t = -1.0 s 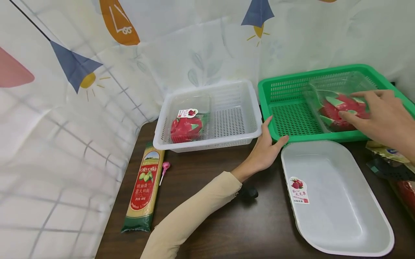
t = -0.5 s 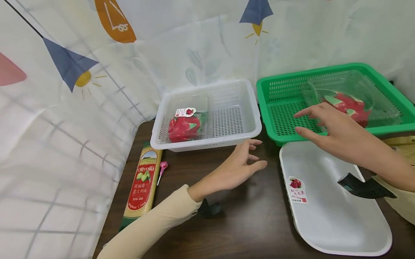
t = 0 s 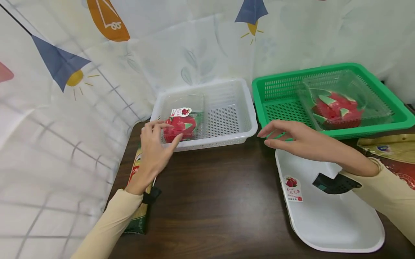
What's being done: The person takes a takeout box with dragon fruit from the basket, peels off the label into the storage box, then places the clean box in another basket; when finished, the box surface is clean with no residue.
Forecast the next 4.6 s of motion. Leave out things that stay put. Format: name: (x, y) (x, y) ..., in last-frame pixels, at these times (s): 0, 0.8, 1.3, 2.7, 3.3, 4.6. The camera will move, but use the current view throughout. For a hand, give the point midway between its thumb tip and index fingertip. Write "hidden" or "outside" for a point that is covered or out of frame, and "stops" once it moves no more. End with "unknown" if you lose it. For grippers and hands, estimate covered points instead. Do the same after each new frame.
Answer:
white dragon fruit label: (181, 112) (181, 112) (181, 112) (171, 107) (172, 107) (179, 103)
left hand: (169, 132) (152, 134) stops
right hand: (257, 141) (211, 118) (202, 125) (189, 111) (181, 107) (191, 99)

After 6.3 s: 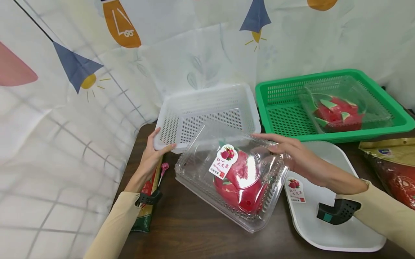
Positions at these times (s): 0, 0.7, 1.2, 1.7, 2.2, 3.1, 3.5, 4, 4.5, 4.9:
clear takeout box with dragon fruit: (232, 175) (237, 188) (236, 193) (233, 192) (232, 183) (232, 179) (232, 181) (234, 178) (233, 173) (233, 172)
white dragon fruit label: (224, 161) (230, 177) (229, 183) (225, 180) (223, 175) (226, 173) (228, 175) (229, 171) (228, 166) (228, 165)
left hand: (157, 136) (183, 148) (189, 159) (189, 160) (182, 162) (185, 165) (188, 166) (191, 165) (191, 161) (191, 160)
right hand: (256, 142) (260, 152) (256, 156) (255, 150) (259, 149) (253, 155) (254, 158) (254, 155) (253, 150) (253, 148)

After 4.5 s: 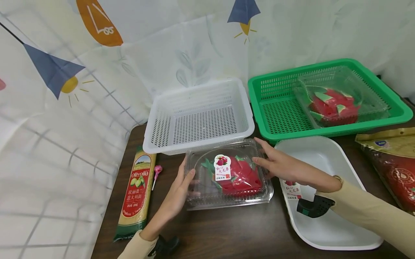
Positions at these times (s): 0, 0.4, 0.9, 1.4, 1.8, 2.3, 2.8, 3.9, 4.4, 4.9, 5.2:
white dragon fruit label: (222, 168) (222, 167) (222, 166) (222, 166) (222, 166) (222, 166) (221, 166) (221, 170) (225, 175) (287, 166) (313, 174)
left hand: (184, 164) (184, 163) (184, 164) (194, 168) (204, 170) stops
right hand: (247, 149) (247, 147) (249, 150) (238, 157) (220, 160) (212, 164) (211, 164) (211, 166) (220, 175) (284, 162) (306, 169)

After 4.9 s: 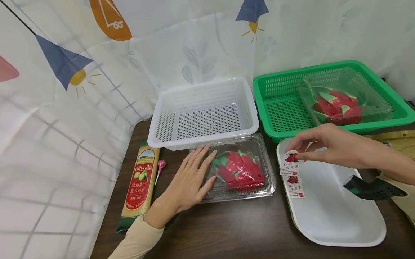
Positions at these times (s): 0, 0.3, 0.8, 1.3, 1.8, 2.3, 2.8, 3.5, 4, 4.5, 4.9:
white dragon fruit label: (290, 163) (316, 172) (314, 172) (315, 172) (315, 171) (315, 171) (312, 168) hidden hidden hidden hidden
right hand: (288, 159) (309, 168) (308, 168) (308, 167) (310, 162) (307, 170) (308, 182) (268, 158) (254, 152) stops

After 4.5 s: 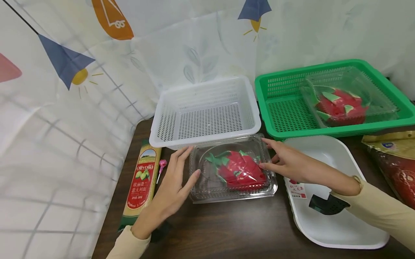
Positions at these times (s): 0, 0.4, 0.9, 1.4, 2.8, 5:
left hand: (190, 160) (186, 161) (185, 157) (182, 158) (182, 155) (209, 134)
right hand: (255, 153) (255, 153) (256, 155) (259, 161) (284, 119) unknown

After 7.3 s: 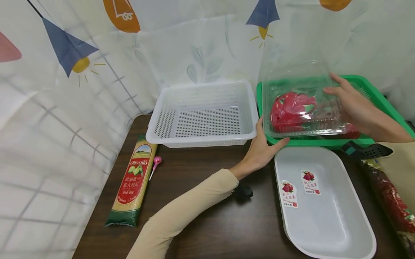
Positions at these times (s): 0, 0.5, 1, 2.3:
clear takeout box with dragon fruit: (303, 101) (301, 104) (301, 105) (295, 110)
right hand: (326, 77) (323, 77) (322, 85) (321, 93)

